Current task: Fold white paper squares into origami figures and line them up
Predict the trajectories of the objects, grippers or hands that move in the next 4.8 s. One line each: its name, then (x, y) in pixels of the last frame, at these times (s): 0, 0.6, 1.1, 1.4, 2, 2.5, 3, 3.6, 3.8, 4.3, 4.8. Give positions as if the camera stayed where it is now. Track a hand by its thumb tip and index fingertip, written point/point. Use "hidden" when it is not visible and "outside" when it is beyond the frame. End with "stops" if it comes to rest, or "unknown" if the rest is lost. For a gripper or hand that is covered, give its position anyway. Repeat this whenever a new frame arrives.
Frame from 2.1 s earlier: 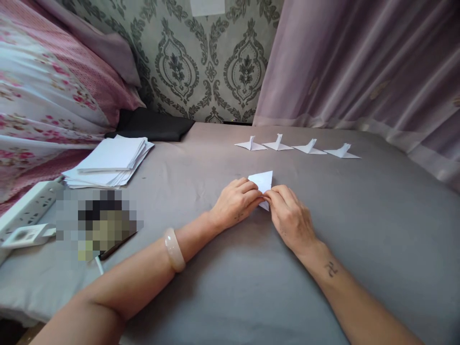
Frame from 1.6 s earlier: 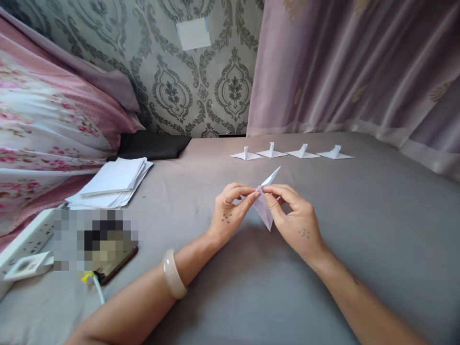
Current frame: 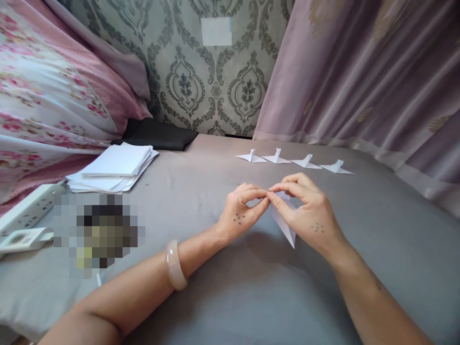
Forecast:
partly folded white origami paper: (283, 213) (279, 214) (271, 215) (272, 214) (277, 212) (285, 213) (289, 214) (281, 212) (277, 212) (273, 201) (280, 194)
left hand: (271, 198)/(273, 200) (269, 197)/(274, 198) (278, 190)/(277, 193) (279, 190)/(278, 194) (279, 190)/(281, 195) (283, 190)/(284, 193) (282, 196)/(280, 201) (270, 206)/(272, 204) (266, 203)/(265, 200) (258, 198)/(257, 197) (271, 194)/(271, 195)
right hand: (273, 194)/(269, 190) (271, 189)/(269, 194) (274, 179)/(275, 186) (274, 179)/(276, 187) (277, 175)/(280, 183) (285, 169)/(285, 175) (282, 170)/(281, 178) (273, 177)/(273, 185) (267, 187)/(266, 195) (259, 201)/(253, 202) (276, 179)/(275, 182)

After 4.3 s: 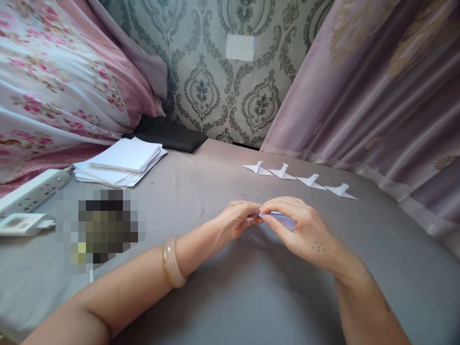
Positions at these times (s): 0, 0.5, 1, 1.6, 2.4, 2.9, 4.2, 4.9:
partly folded white origami paper: (281, 219) (290, 214) (297, 217) (304, 226) (309, 229) (312, 228) (312, 223) (310, 234)
left hand: (265, 214)/(265, 213) (280, 213)/(279, 213) (291, 209)/(286, 213) (287, 210)/(288, 214) (289, 214)/(295, 217) (290, 212)/(294, 212) (298, 208)/(294, 210) (288, 195)/(292, 211)
right hand: (268, 218)/(261, 218) (288, 199)/(286, 201) (302, 204)/(291, 189) (301, 202)/(301, 208) (307, 195)/(307, 199) (308, 193)/(314, 198) (326, 185)/(342, 192) (311, 188)/(323, 195)

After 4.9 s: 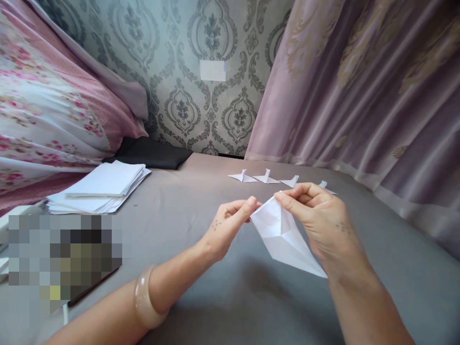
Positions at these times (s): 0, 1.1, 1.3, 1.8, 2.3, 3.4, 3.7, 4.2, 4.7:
partly folded white origami paper: (282, 235) (283, 230) (277, 223) (272, 214) (279, 232) (258, 224) (258, 220) (253, 212) (247, 217)
left hand: (259, 201)/(267, 215) (266, 218)/(261, 212) (264, 214)/(259, 213) (263, 210)/(261, 212) (260, 208)/(256, 216) (259, 221)/(244, 199) (236, 218)/(234, 198) (263, 239)/(265, 228) (250, 243)/(247, 247)
right hand: (278, 192)/(291, 196) (280, 192)/(295, 194) (282, 192)/(298, 193) (290, 189)/(311, 194) (279, 192)/(296, 197) (271, 229)/(269, 232) (262, 236)/(261, 239) (290, 232)/(284, 231) (278, 251)/(266, 241)

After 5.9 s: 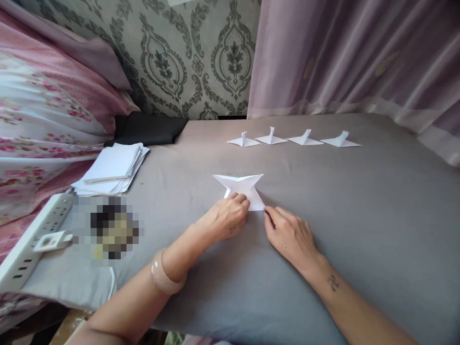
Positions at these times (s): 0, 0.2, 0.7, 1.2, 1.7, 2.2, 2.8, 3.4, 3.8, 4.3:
left hand: (242, 213)/(243, 214) (238, 213)/(240, 215) (240, 207)/(239, 209) (245, 206)/(244, 209) (248, 206)/(248, 209) (249, 203)/(249, 208) (249, 203)/(248, 207) (249, 203)/(247, 208) (250, 201)/(247, 208) (243, 205)/(247, 202)
right hand: (268, 215)/(265, 213) (268, 214)/(265, 213) (265, 215)/(264, 213) (267, 211)/(265, 213) (267, 212)/(264, 213) (273, 214)/(269, 210) (260, 222)/(261, 218) (251, 233)/(251, 213) (256, 232)/(259, 216) (257, 217)/(247, 211)

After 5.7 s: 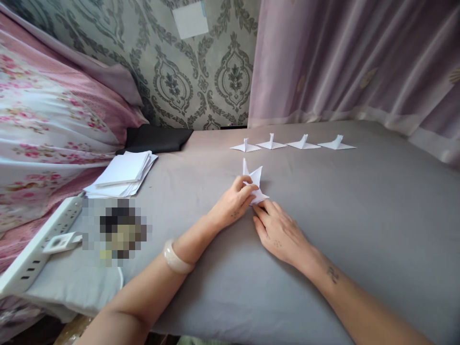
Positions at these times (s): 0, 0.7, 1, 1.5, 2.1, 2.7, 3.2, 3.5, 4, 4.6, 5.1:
left hand: (252, 196)/(259, 191) (250, 198)/(244, 199) (248, 197)/(242, 201) (255, 203)/(251, 208) (255, 206)/(250, 210) (255, 205)/(250, 210) (253, 205)/(251, 211) (254, 205)/(250, 210) (241, 206)/(253, 208) (248, 209)/(253, 207) (250, 216)/(252, 213)
right hand: (258, 217)/(251, 211) (259, 220)/(253, 212) (259, 221)/(253, 210) (261, 221)/(252, 211) (274, 215)/(267, 221) (273, 208)/(269, 208) (273, 206)/(268, 209) (276, 207)/(270, 211) (281, 211)/(271, 215) (269, 215)/(269, 214) (258, 220)/(257, 204)

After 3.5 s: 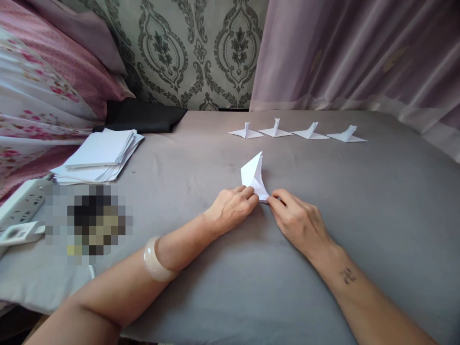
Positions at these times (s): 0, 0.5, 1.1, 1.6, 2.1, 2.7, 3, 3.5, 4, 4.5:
partly folded white origami paper: (254, 178) (255, 180) (255, 179) (257, 178) (255, 178) (261, 180) (256, 193) (235, 193) (247, 193) (256, 199)
left hand: (253, 200)/(248, 205) (238, 200)/(251, 203) (246, 204)/(252, 201) (248, 212)/(250, 207) (255, 205)/(247, 207) (256, 202)/(255, 202) (239, 177)/(239, 181) (220, 163)/(220, 168) (241, 180)/(240, 178) (244, 183)/(251, 184)
right hand: (279, 203)/(271, 207) (283, 208)/(272, 212) (270, 212)/(269, 210) (256, 217)/(257, 199) (277, 206)/(273, 207) (279, 211)/(265, 199) (289, 198)/(276, 177) (236, 216)/(233, 202) (249, 197)/(250, 203) (260, 182)/(264, 189)

